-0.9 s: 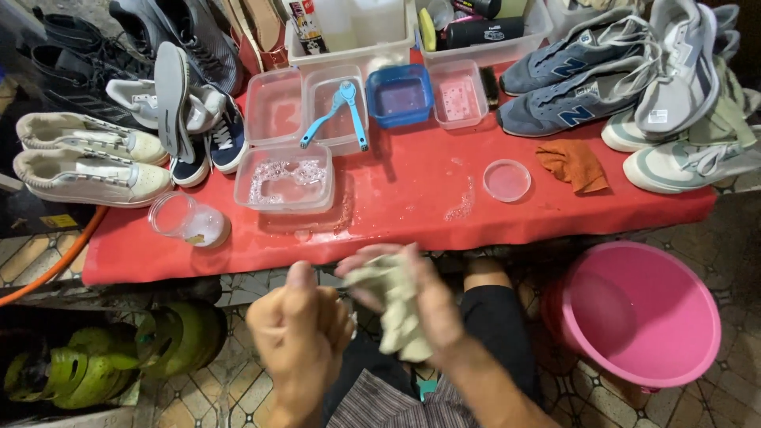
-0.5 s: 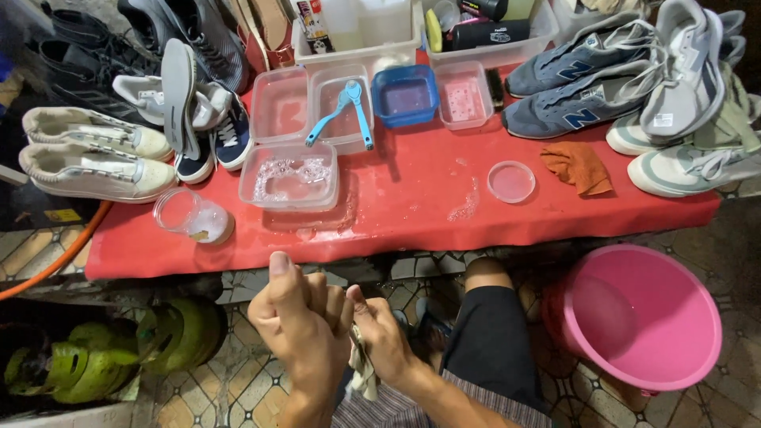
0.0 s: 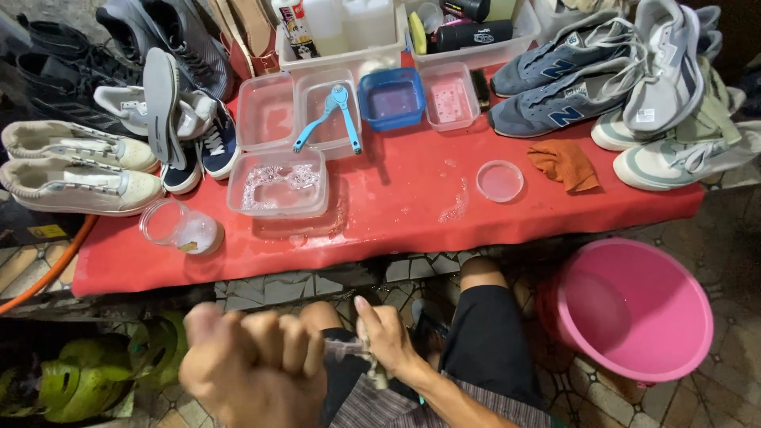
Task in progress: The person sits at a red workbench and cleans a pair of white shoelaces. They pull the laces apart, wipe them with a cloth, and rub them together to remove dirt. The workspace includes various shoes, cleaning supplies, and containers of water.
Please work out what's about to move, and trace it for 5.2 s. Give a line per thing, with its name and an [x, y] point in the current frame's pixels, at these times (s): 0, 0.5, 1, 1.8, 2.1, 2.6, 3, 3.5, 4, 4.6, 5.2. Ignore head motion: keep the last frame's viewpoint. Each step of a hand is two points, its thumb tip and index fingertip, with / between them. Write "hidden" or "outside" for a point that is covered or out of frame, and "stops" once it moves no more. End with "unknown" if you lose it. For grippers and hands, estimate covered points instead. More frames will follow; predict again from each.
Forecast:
beige cloth: [373, 363] [436, 293] [403, 299] [442, 293] [397, 323] [383, 356] [383, 366] [407, 380] [424, 284] [377, 368] [428, 371]
white shoelaces: [340, 348] [361, 351] [369, 294] [338, 313] [334, 290] [333, 276] [349, 329] [316, 340] [357, 322] [327, 334] [270, 324]
left hand: [232, 315]/[239, 354] [265, 284]/[274, 351] [411, 285]/[373, 296] [390, 309]/[378, 291] [378, 271]/[361, 269] [369, 250]/[350, 257] [343, 249]/[318, 262] [199, 241]/[156, 283] [320, 269]/[278, 292] [291, 257]/[259, 290] [213, 275]/[168, 320]
right hand: [356, 300]/[360, 344] [446, 259]/[424, 256] [406, 273]/[416, 276] [435, 292]/[430, 276] [402, 304]/[386, 291] [390, 328]/[352, 331] [381, 334]/[364, 372] [395, 360]/[395, 377] [442, 283]/[401, 280] [367, 348]/[368, 375] [418, 338]/[416, 360]

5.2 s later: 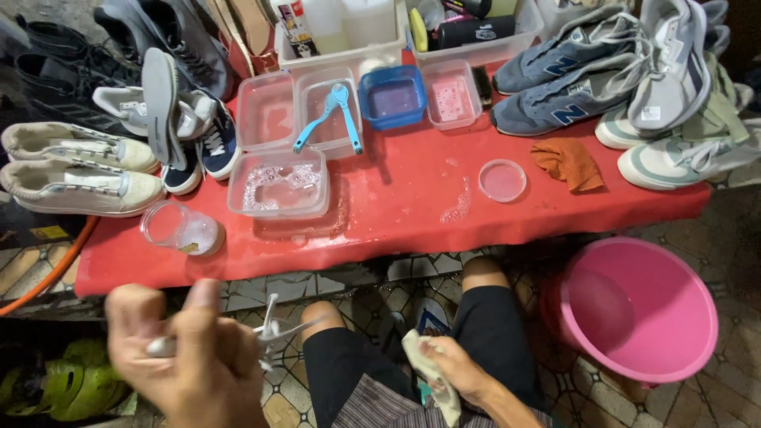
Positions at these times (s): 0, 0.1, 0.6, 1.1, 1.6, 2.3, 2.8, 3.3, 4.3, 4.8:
beige cloth: [430, 374] [439, 349] [355, 387] [400, 391] [404, 296] [410, 381] [380, 389] [407, 330] [387, 380] [451, 359]
white shoelaces: [269, 333] [228, 311] [295, 308] [311, 372] [332, 368] [321, 348] [293, 335] [372, 320] [346, 363] [84, 361]
left hand: [211, 283]/[166, 330] [256, 286]/[211, 323] [326, 272]/[291, 302] [198, 291]/[162, 343] [305, 304]/[268, 334] [235, 276]/[207, 318] [317, 311]/[294, 355] [440, 410]/[436, 414] [282, 294]/[294, 335] [105, 332]/[134, 380]
right hand: [420, 341]/[418, 363] [438, 320]/[424, 343] [362, 347]/[329, 356] [388, 371]/[383, 400] [429, 292]/[385, 298] [402, 350]/[387, 368] [409, 342]/[356, 363] [401, 322]/[404, 332] [376, 371]/[384, 387] [448, 342]/[440, 350]

